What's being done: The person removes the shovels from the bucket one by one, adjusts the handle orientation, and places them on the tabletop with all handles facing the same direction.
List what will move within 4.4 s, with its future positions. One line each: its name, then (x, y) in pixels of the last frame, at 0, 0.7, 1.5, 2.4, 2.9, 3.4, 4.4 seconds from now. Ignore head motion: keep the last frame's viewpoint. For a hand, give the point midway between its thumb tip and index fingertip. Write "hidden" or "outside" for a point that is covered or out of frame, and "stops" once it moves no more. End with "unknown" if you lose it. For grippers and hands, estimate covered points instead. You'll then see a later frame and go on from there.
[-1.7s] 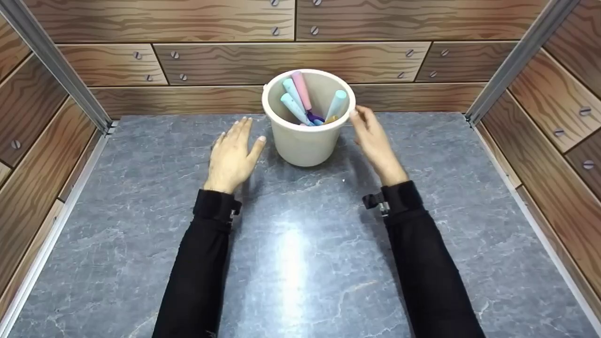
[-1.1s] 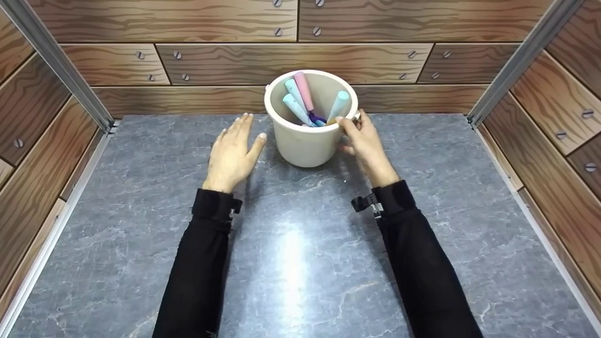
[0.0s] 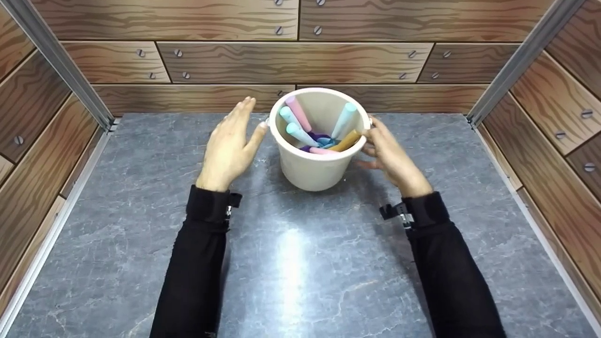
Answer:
light blue toy shovel: (307, 140) (307, 140) (309, 140) (316, 124) (309, 114) (301, 99) (271, 75)
left hand: (270, 117) (305, 126) (313, 138) (320, 115) (310, 102) (296, 90) (264, 76)

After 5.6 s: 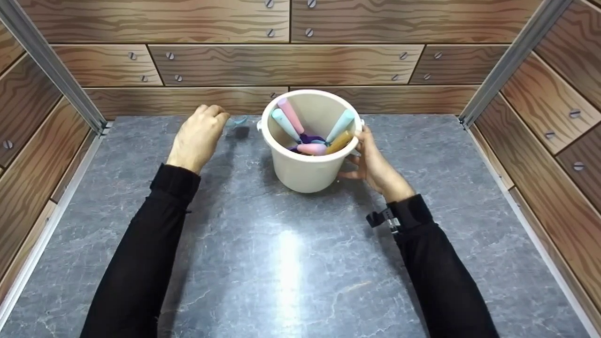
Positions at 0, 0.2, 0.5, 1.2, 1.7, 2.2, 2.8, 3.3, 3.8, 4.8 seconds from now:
light blue toy shovel: (233, 121) (231, 128) (232, 127) stops
left hand: (234, 127) (233, 132) (234, 138) (238, 151) (242, 160) (244, 146) (256, 122) (279, 121) (310, 132) (338, 161)

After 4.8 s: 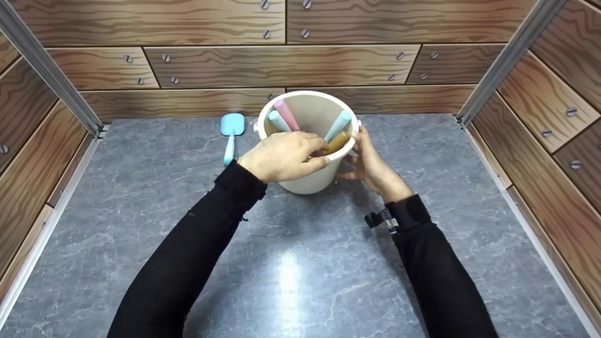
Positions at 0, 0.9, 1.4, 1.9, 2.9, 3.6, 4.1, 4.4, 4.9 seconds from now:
purple shovel with pink handle: hidden hidden hidden (296, 134) (299, 129) (297, 106) (286, 96) (272, 86) (251, 75)
left hand: (335, 162) (325, 164) (316, 156) (310, 140) (310, 117) (304, 105) (290, 100) (278, 88) (254, 80)

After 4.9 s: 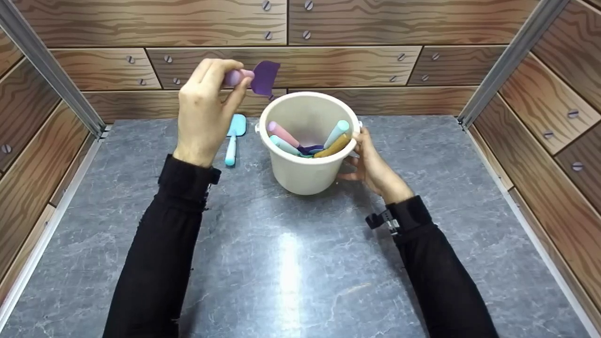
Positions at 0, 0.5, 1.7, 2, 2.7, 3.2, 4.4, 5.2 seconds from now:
purple shovel with pink handle: (253, 76) (229, 85) (205, 113) (201, 121) (199, 127) (203, 131) (209, 136) (209, 134)
left hand: (256, 80) (233, 90) (212, 116) (207, 121) (204, 125) (209, 134) (219, 155) (228, 141)

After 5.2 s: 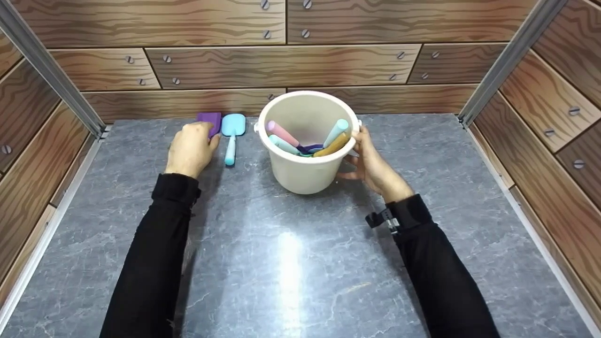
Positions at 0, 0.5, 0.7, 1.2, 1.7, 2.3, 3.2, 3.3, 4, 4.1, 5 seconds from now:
purple shovel with pink handle: (288, 138) (288, 138) (288, 138) (288, 138) (288, 138) (295, 143) (295, 143) (296, 142) (294, 136) (293, 134) (291, 116)
left hand: (227, 141) (245, 120) (254, 116) (281, 117) (296, 133) (295, 147) (303, 142) (302, 140) (301, 132) (302, 129) (303, 113)

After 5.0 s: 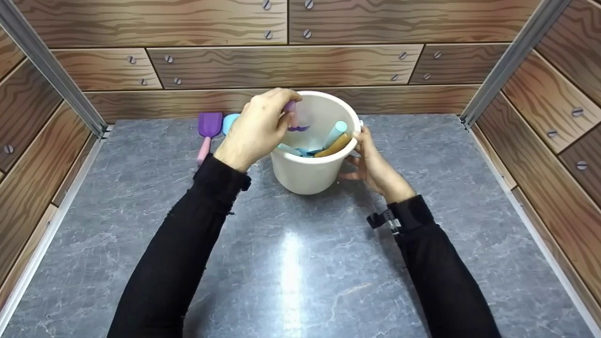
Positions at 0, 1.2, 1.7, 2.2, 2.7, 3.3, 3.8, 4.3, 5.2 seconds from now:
purple shovel with pink handle: (293, 116) (276, 94) (262, 93) (245, 96) (227, 100) (209, 108) (198, 115) (189, 123) (175, 137)
left hand: (304, 113) (278, 91) (263, 91) (244, 96) (231, 103) (214, 112) (201, 120) (193, 128) (180, 142)

